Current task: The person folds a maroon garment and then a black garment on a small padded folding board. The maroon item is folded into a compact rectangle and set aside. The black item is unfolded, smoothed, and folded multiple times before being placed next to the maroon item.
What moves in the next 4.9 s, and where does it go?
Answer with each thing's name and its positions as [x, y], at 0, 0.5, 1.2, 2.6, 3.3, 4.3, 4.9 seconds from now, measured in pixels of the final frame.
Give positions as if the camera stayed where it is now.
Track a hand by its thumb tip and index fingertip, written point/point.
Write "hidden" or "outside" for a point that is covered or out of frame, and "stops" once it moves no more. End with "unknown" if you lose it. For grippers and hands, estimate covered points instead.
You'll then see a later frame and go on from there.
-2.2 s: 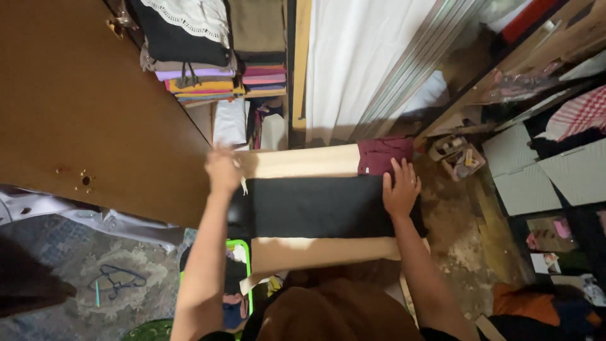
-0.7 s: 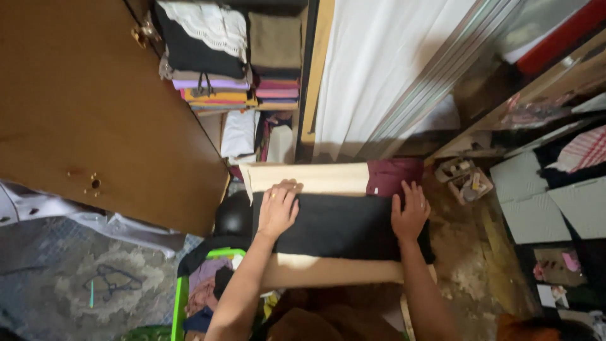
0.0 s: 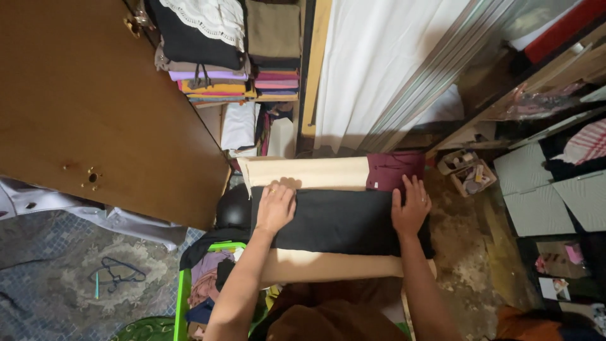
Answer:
black garment: [338, 223] [338, 223] [338, 223] [338, 230] [355, 208] [361, 226] [336, 244]
left hand: [295, 197]/[292, 195] [295, 200]/[294, 195] [301, 196]/[295, 184] [294, 197]/[289, 200] [299, 206]/[294, 197] [287, 232]/[280, 224] [220, 300]/[213, 291]
right hand: [396, 189]/[404, 175] [396, 189]/[404, 175] [395, 189]/[403, 175] [364, 205]/[362, 202] [362, 219]/[365, 208] [440, 236]/[444, 227] [452, 281]/[453, 272]

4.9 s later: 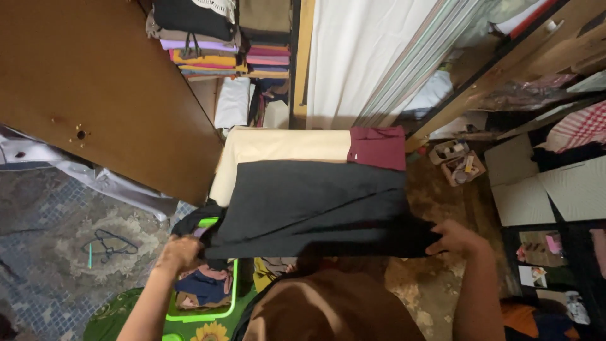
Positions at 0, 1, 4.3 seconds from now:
left hand: [205, 265]/[199, 257] [325, 242]/[327, 229] [105, 224]/[104, 217]
right hand: [425, 254]/[427, 246] [361, 227]/[365, 215] [553, 251]/[557, 219]

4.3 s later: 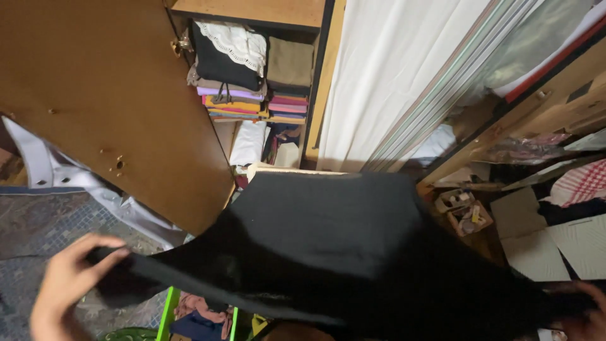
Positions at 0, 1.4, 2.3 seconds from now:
black garment: [327, 251] [328, 224] [329, 218]
left hand: [120, 255]/[120, 248] [315, 271]/[318, 265] [234, 259]/[229, 244]
right hand: [564, 311]/[563, 277] [366, 237]/[364, 239] [445, 258]/[450, 244]

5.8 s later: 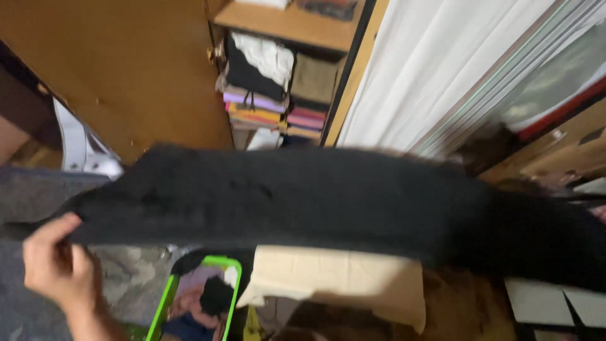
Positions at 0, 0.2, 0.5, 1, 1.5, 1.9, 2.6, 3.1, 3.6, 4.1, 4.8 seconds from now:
black garment: [322, 201] [321, 262] [332, 267] [332, 262] [331, 254] [331, 252] [339, 251] [347, 240] [227, 220] [141, 266] outside
left hand: [71, 244]/[77, 221] [98, 301]/[110, 282] [131, 273]/[135, 267] [172, 227]/[168, 228] [144, 214]/[142, 215] [234, 215]/[233, 206] [325, 242]/[326, 227] [323, 241]/[340, 220] [173, 198]/[180, 161] [67, 237]/[42, 207] outside

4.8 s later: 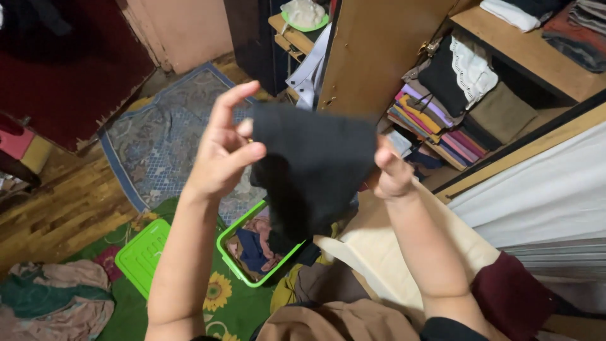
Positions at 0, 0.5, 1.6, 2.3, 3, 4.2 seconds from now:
black garment: [308, 169] [309, 181] [340, 126] [338, 119] [338, 126] [339, 140]
left hand: [268, 142]/[249, 83] [274, 162]/[284, 156] [365, 95]/[371, 66] [351, 73]/[358, 54] [360, 52]/[366, 37] [356, 83]/[363, 56]
right hand: [360, 145]/[341, 144] [342, 139]/[331, 137] [321, 207]/[328, 193] [336, 217]/[367, 200] [334, 214]/[351, 227] [384, 130]/[386, 127]

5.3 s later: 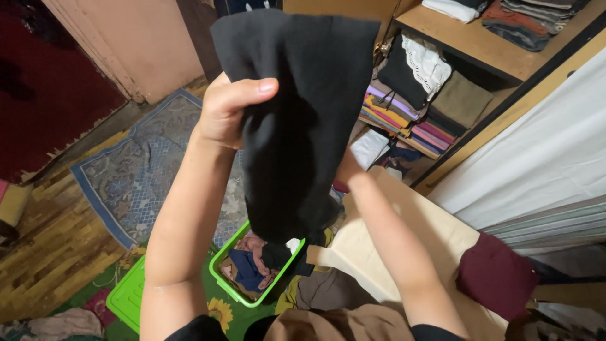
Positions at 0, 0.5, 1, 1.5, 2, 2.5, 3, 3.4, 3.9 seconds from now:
black garment: [295, 128] [291, 108] [292, 109] [398, 125] [421, 240] [421, 234] [419, 231] [418, 235] [460, 226]
left hand: [272, 86]/[297, 57] [270, 47]/[286, 29] [261, 40]/[277, 28] [292, 36]/[330, 23] [360, 191]/[350, 188] [354, 197]/[349, 188] [350, 191]/[337, 197] [336, 198]/[328, 200] [369, 230]/[381, 210]
right hand: [310, 149]/[304, 138] [328, 200]/[338, 165] [299, 208]/[301, 192] [495, 228]/[510, 226] [514, 316]/[522, 301] [494, 272]/[539, 253] [526, 283]/[536, 294] [515, 280]/[523, 289] [574, 255]/[599, 250]

